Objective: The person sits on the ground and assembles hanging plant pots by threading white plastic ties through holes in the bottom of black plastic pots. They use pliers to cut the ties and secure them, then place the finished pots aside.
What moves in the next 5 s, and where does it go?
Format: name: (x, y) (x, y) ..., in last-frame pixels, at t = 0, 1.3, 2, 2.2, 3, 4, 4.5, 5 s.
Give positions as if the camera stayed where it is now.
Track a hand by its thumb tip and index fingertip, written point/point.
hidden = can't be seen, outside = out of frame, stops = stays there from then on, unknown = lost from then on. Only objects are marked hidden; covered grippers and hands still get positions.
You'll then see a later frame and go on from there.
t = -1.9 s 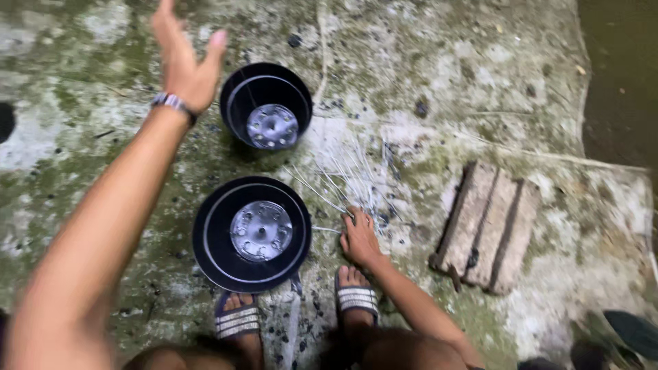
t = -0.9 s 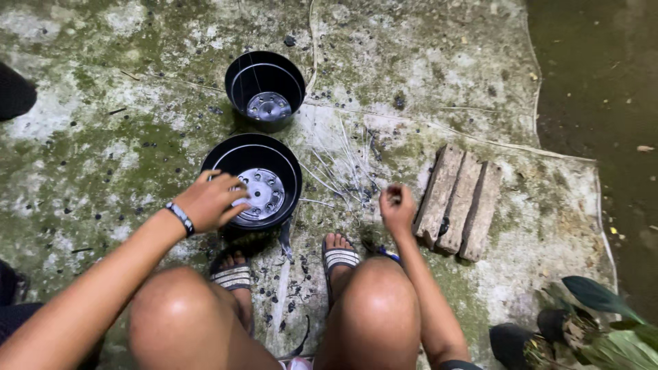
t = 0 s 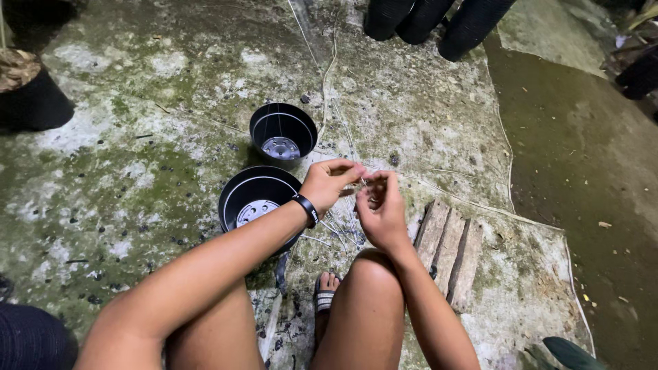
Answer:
white three-strand wire hanger: (342, 125) (343, 136) (294, 120) (284, 123) (289, 148) (312, 148) (312, 148) (241, 153)
left hand: (359, 170)/(361, 171) (350, 158)/(351, 158) (292, 113)/(295, 114) (268, 98)/(271, 100) (233, 81)/(233, 86) (309, 152)/(306, 145) stops
right hand: (360, 190)/(369, 181) (351, 174)/(350, 192) (330, 187)/(336, 195) (329, 192)/(336, 200) (344, 213)/(348, 226) (317, 151)/(317, 148) (318, 151)/(318, 146) (317, 150)/(321, 151)

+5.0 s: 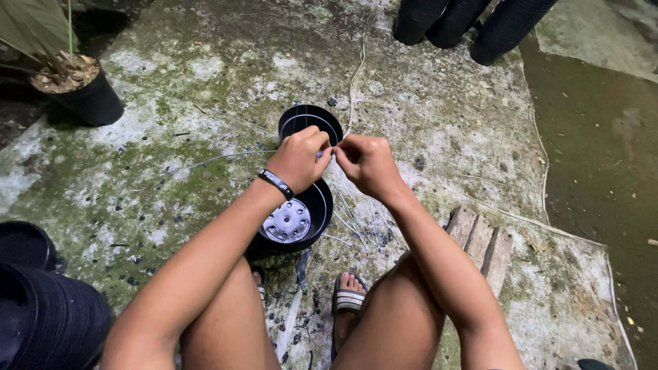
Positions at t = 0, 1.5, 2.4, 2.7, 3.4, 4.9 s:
white three-strand wire hanger: (265, 152) (338, 131) (337, 153) (348, 150) (341, 167) (335, 154)
left hand: (330, 149)/(325, 147) (299, 142)/(296, 134) (316, 114)/(316, 110) (343, 134)/(348, 125) (340, 151)/(346, 128) (317, 125)/(320, 129)
right hand: (337, 150)/(341, 152) (384, 126)/(384, 134) (370, 191)/(382, 193) (360, 165)/(354, 154) (344, 163)/(342, 164) (358, 164)/(350, 167)

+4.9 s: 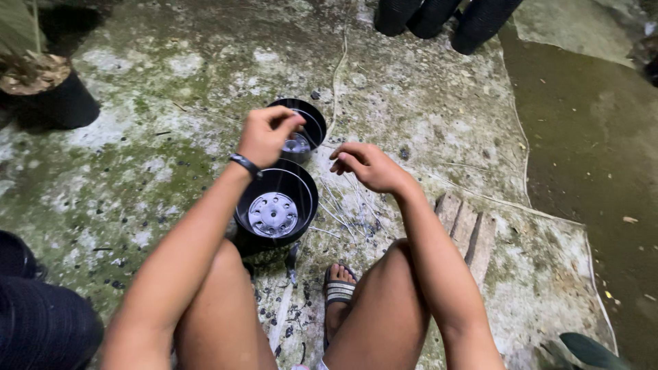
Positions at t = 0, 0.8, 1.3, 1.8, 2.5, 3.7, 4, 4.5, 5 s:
white three-strand wire hanger: (317, 147) (296, 129) (314, 133) (342, 122) (327, 106) (344, 100) (352, 98) (400, 114) (411, 128)
left hand: (298, 119)/(301, 122) (245, 95)/(245, 101) (264, 102)/(263, 108) (334, 120)/(334, 116) (327, 101)/(323, 92) (264, 109)/(257, 130) (258, 101)/(244, 126) (285, 140)/(256, 140) (260, 230)/(260, 230)
right hand: (341, 156)/(333, 160) (367, 174)/(374, 181) (385, 175)/(388, 174) (345, 143)/(347, 122) (328, 111)/(331, 105) (417, 84)/(416, 86) (429, 79)/(426, 86) (452, 90)/(446, 99) (428, 98)/(430, 105)

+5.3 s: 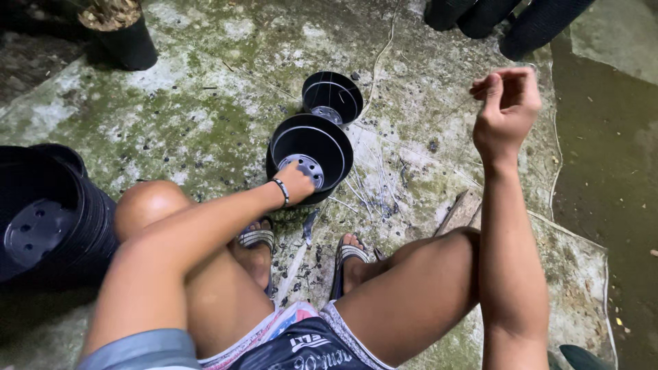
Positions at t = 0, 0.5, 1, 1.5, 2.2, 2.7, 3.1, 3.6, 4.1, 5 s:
black plastic plant pot: (309, 159) (328, 167) (359, 193) (352, 192) (352, 192) (352, 192) (352, 192) (305, 178) (307, 178) (337, 180)
white three-strand wire hanger: (468, 96) (547, 67) (538, 85) (524, 92) (394, 53) (414, 80) (360, 71) (350, 53) (358, 56) (406, 77)
left hand: (302, 190)/(299, 192) (336, 219)/(331, 217) (356, 265)/(365, 241) (299, 143)/(311, 138) (254, 101)/(263, 105) (255, 103)/(264, 105) (257, 111)/(266, 118) (259, 123)/(267, 130) (264, 123)/(272, 131) (307, 151)/(311, 154)
right hand: (494, 70)/(493, 77) outside/(634, 56) outside/(628, 47) outside/(643, 13) (448, 204)/(442, 200) (442, 195)/(442, 191) (413, 193)/(408, 186) (376, 183)/(373, 180) (380, 185)/(379, 183) (397, 178)/(403, 172)

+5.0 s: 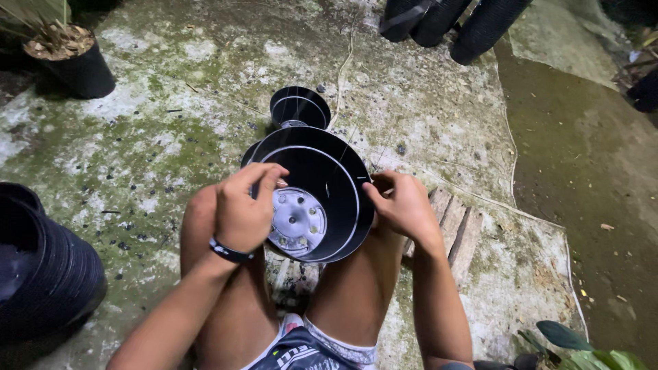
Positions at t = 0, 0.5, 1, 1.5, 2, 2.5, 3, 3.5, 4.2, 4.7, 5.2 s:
black plastic plant pot: (311, 195) (321, 193) (317, 192) (329, 192) (301, 205) (303, 204) (306, 205) (305, 206) (312, 213) (324, 207) (327, 200)
white three-strand wire hanger: (365, 92) (369, 93) (369, 90) (360, 102) (311, 79) (317, 85) (319, 83) (320, 83) (318, 83) (326, 90) (327, 92)
left hand: (277, 171)/(282, 173) (303, 180)/(309, 182) (296, 178)/(302, 179) (270, 166)/(273, 165) (273, 187)/(276, 184) (285, 186)/(285, 183) (287, 185)/(287, 183) (290, 186)/(290, 183) (296, 192)/(292, 190) stops
right hand: (368, 187)/(373, 181) (356, 175)/(373, 173) (358, 164)/(368, 171) (277, 240)/(300, 211) (320, 218)/(324, 201) (325, 213)/(328, 199) (329, 213)/(332, 199) (327, 214)/(331, 200) (325, 213)/(332, 199) (326, 213)/(332, 200) (322, 208)/(333, 202)

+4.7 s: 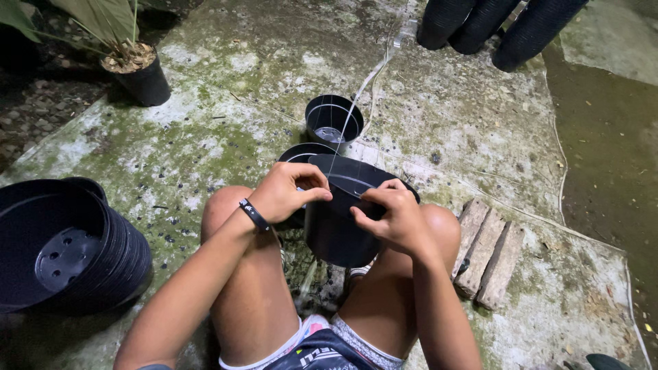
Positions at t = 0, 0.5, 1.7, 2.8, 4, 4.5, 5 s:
black plastic plant pot: (353, 209) (356, 202) (362, 183) (349, 196) (336, 185) stops
white three-strand wire hanger: (359, 95) (360, 96) (359, 82) (324, 100) (334, 114) (344, 120) (338, 123)
left hand: (328, 194)/(325, 190) (327, 193)/(324, 188) (330, 178)/(326, 176) (325, 211)/(322, 204) (330, 229)/(322, 221) (332, 229)/(330, 219) (330, 222)/(323, 216)
right hand: (354, 215)/(361, 202) (351, 210)/(362, 204) (350, 198)/(360, 198) (352, 225)/(362, 218) (356, 229)/(362, 224) (334, 220)/(339, 223) (337, 217)/(336, 211)

